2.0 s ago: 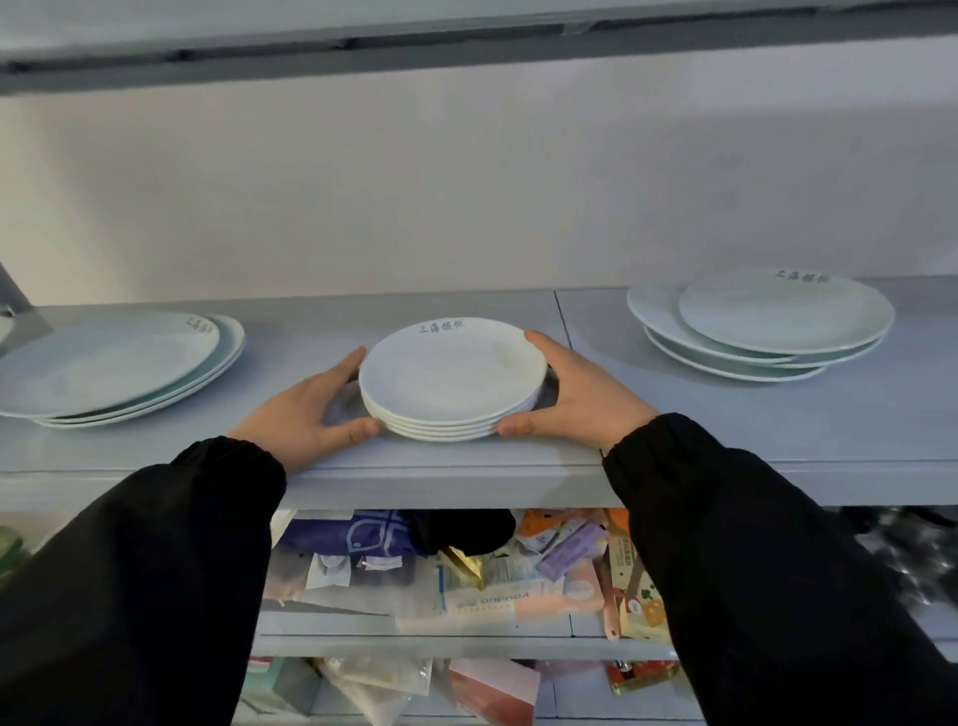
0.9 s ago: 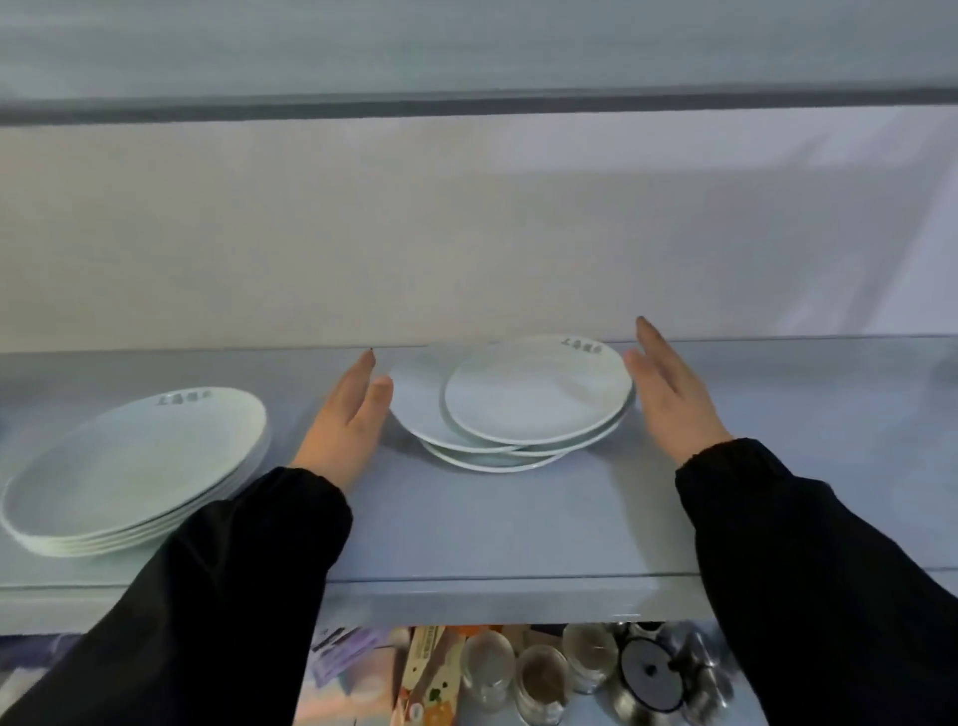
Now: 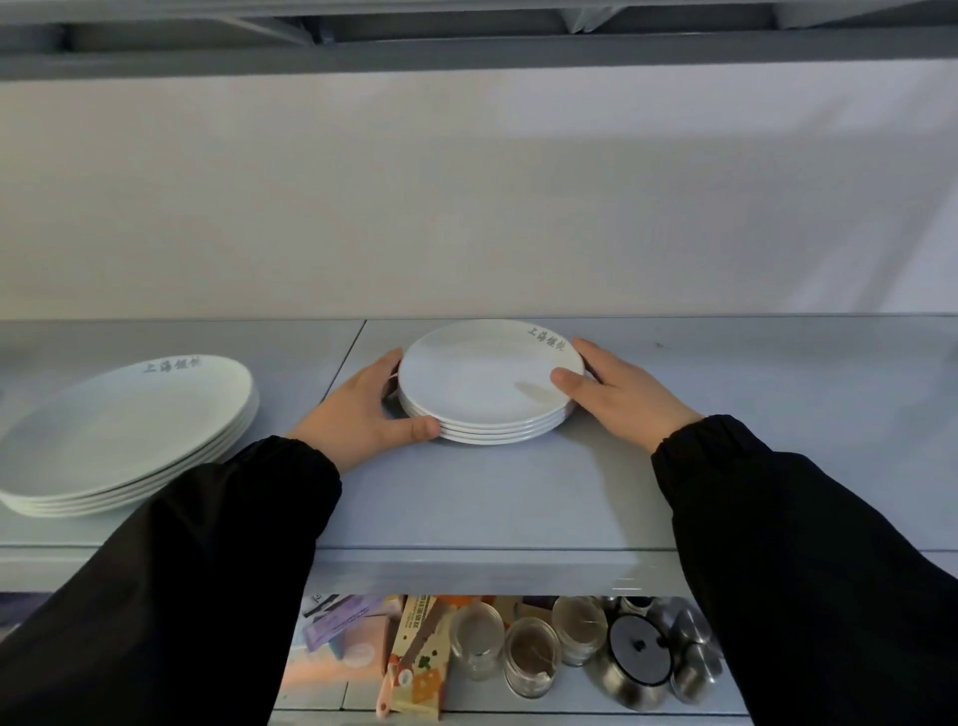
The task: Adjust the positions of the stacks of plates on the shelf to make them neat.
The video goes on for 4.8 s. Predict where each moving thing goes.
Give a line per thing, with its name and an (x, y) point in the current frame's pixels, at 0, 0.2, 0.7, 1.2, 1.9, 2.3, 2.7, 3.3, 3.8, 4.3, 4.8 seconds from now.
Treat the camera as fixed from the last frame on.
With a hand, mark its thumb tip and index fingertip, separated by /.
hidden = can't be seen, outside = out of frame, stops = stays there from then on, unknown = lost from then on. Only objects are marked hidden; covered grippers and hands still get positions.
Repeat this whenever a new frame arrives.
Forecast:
stack of small white plates with lettering: (491, 380) (490, 381) (471, 398) (423, 438) (428, 441) (431, 440) (408, 425) stops
left hand: (446, 426)/(435, 366) (448, 428)/(435, 361) (420, 455)/(406, 368) (349, 512)/(345, 404) (348, 520)/(336, 416) (349, 512)/(338, 411) (190, 434)/(200, 363) outside outside outside outside
right hand: (555, 370)/(553, 358) (545, 388)/(549, 355) (533, 441)/(538, 365) (485, 503)/(495, 396) (485, 508)/(494, 396) (482, 507)/(490, 397) (373, 438)/(408, 351) outside outside outside outside

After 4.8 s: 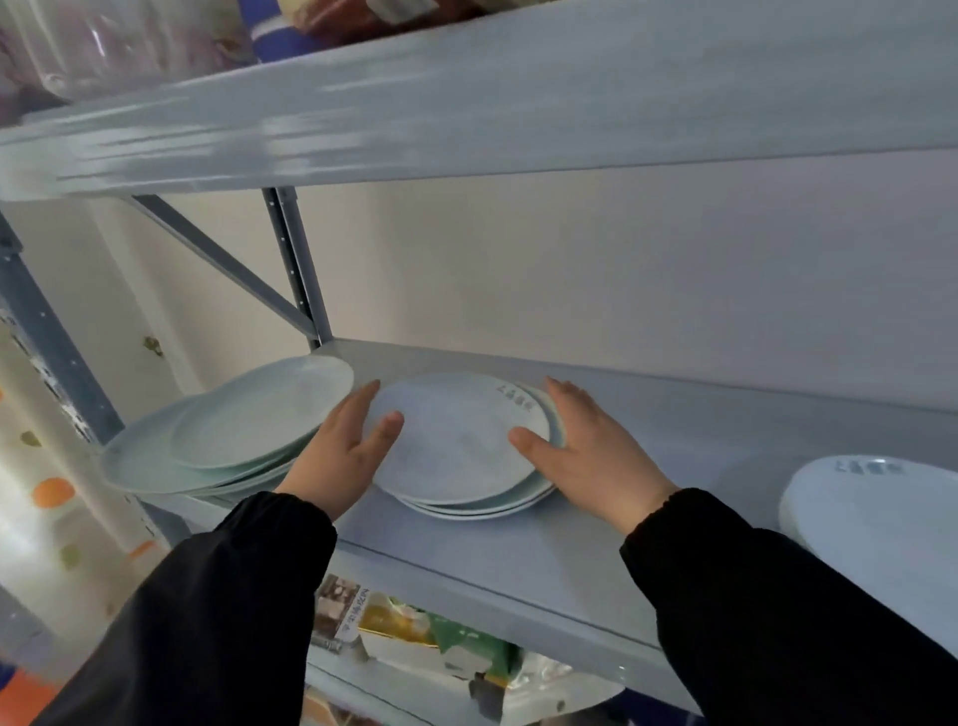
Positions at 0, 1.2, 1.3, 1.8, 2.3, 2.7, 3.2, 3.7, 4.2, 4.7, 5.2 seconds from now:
stack of large white plates with lettering: (461, 443) (542, 479) (544, 482) (566, 491) (569, 493) (565, 491) (565, 494) (547, 489) stops
left hand: (397, 411)/(377, 376) (439, 524)/(474, 420) (439, 527)/(473, 423) (471, 543)/(492, 438) (475, 556)/(487, 433) (474, 536)/(484, 433) (471, 491)/(483, 432) (337, 425)/(369, 366) (3, 418)/(42, 378) (149, 418)/(149, 401) (171, 471)/(173, 389)
right hand: (513, 429)/(547, 375) (599, 522)/(630, 469) (598, 530)/(631, 470) (611, 596)/(658, 477) (619, 593)/(663, 487) (616, 588)/(662, 484) (617, 578)/(678, 479) (463, 466)/(535, 382) (284, 418)/(358, 377) (283, 438)/(305, 403) (254, 443)/(303, 402)

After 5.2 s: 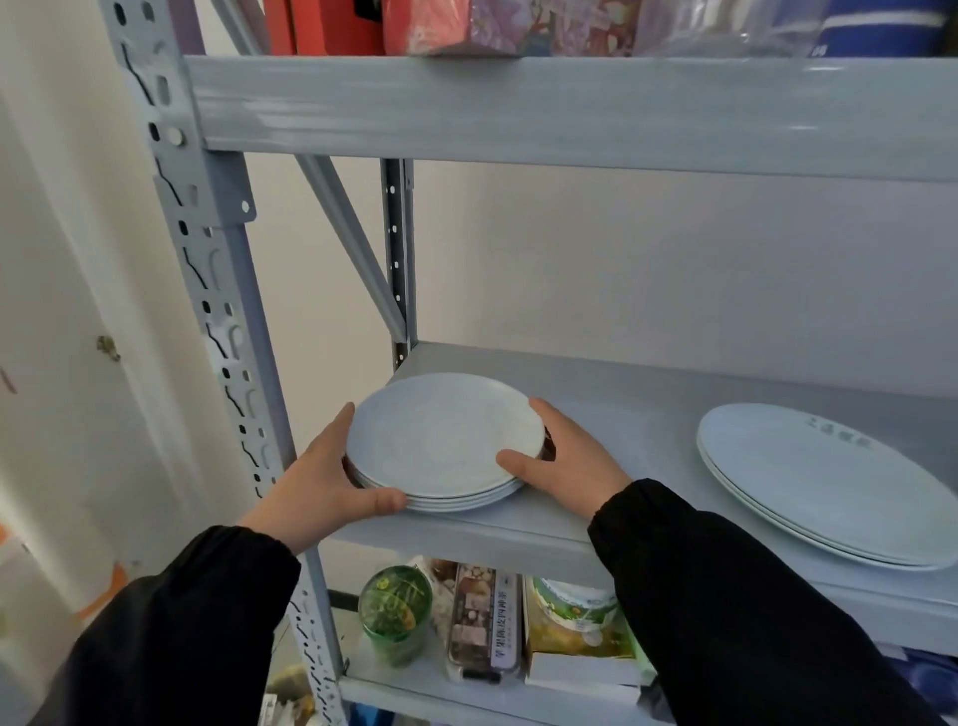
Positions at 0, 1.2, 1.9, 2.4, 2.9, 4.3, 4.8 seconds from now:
stack of plain pale plates: (445, 440) (537, 438) (546, 451) (529, 438) stops
left hand: (417, 493)/(378, 396) (486, 486)/(476, 410) (478, 492)/(467, 420) (462, 433)/(448, 389) (822, 486)/(773, 399) (795, 545)/(743, 452) (849, 517)/(759, 429)
right hand: (496, 456)/(513, 409) (602, 495)/(623, 421) (616, 518)/(636, 428) (658, 530)/(685, 423) outside outside/(942, 470) outside

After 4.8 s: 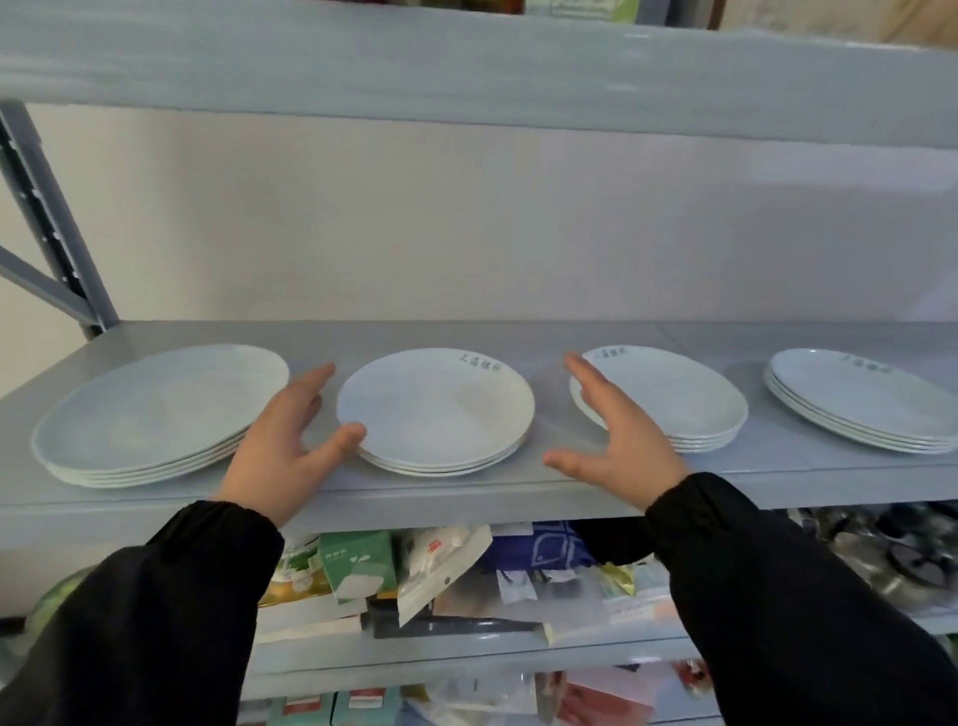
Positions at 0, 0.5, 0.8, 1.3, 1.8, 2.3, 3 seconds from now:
stack of small white plates with lettering: (867, 400) (867, 400) (867, 400) (867, 400) (867, 400) (867, 400) (815, 399)
left hand: (362, 426)/(333, 363) (645, 427)/(572, 368) (650, 438)/(607, 378) (642, 452)/(602, 391) (656, 450)/(610, 382) (672, 409)/(620, 362) (898, 435)/(836, 371)
right hand: (542, 453)/(567, 354) (765, 429)/(742, 362) (739, 441)/(719, 366) (743, 449)/(725, 387) (740, 450)/(726, 382) (833, 461)/(819, 383) outside/(937, 370)

